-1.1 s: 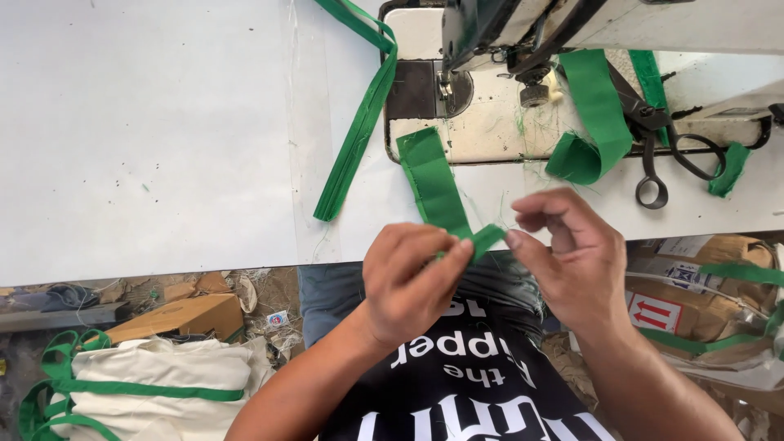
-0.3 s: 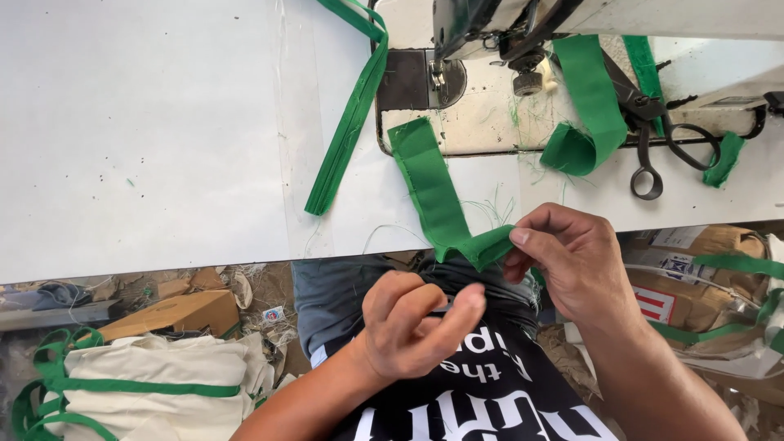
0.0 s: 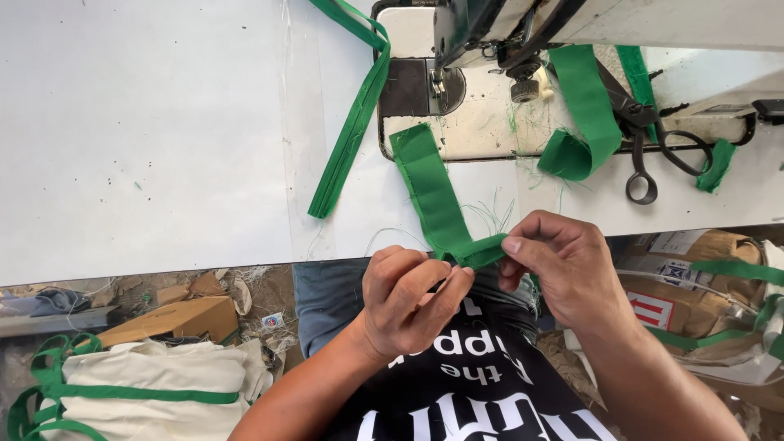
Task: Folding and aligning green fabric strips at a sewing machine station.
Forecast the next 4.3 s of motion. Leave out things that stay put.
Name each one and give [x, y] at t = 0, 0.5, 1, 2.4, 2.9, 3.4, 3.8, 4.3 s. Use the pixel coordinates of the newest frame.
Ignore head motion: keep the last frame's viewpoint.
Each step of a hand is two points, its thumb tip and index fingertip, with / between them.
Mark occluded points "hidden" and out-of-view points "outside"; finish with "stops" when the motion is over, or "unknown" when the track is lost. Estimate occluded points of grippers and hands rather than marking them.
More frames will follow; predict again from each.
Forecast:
frayed green fabric strip: [443, 220] [442, 225] [440, 219] [473, 216] [531, 283] [568, 301] [545, 299] [515, 291]
left hand: [457, 261]/[466, 273] [465, 270]/[476, 280] [479, 275]/[470, 287] [488, 280]/[485, 275] [487, 316]/[467, 308] [522, 298]/[520, 259] [542, 292]/[535, 299] [515, 285]/[506, 285]
right hand: [504, 241]/[505, 254] [493, 277]/[492, 269] [500, 270]/[503, 281] [521, 286]/[513, 284] [525, 356]/[514, 337] [618, 331]/[592, 314] [565, 294]/[557, 300] [520, 254]/[512, 282]

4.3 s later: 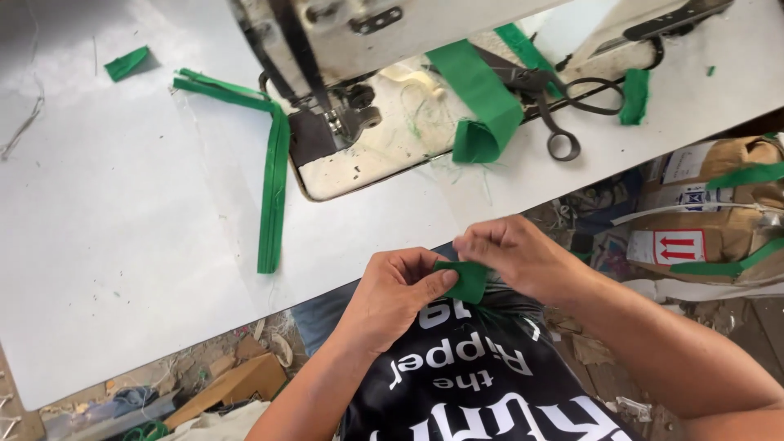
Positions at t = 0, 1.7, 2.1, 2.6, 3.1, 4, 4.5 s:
frayed green fabric strip: [464, 282] [389, 276] [393, 275] [415, 280] [424, 283] [338, 376] [209, 242]
wide green fabric strip: [490, 105] [490, 105] [490, 105] [490, 105] [499, 90] [496, 310] [296, 390]
left hand: [460, 277]/[456, 278] [381, 267]/[390, 268] [384, 258]/[387, 246] [409, 274]/[400, 246] [419, 270]/[416, 269] [347, 410]/[338, 406] [151, 177]/[143, 181]
right hand: [457, 246]/[462, 274] [503, 200]/[535, 207] [404, 262]/[402, 252] [407, 261]/[403, 242] [538, 140]/[533, 132] [548, 277]/[515, 255] [329, 372]/[318, 373]

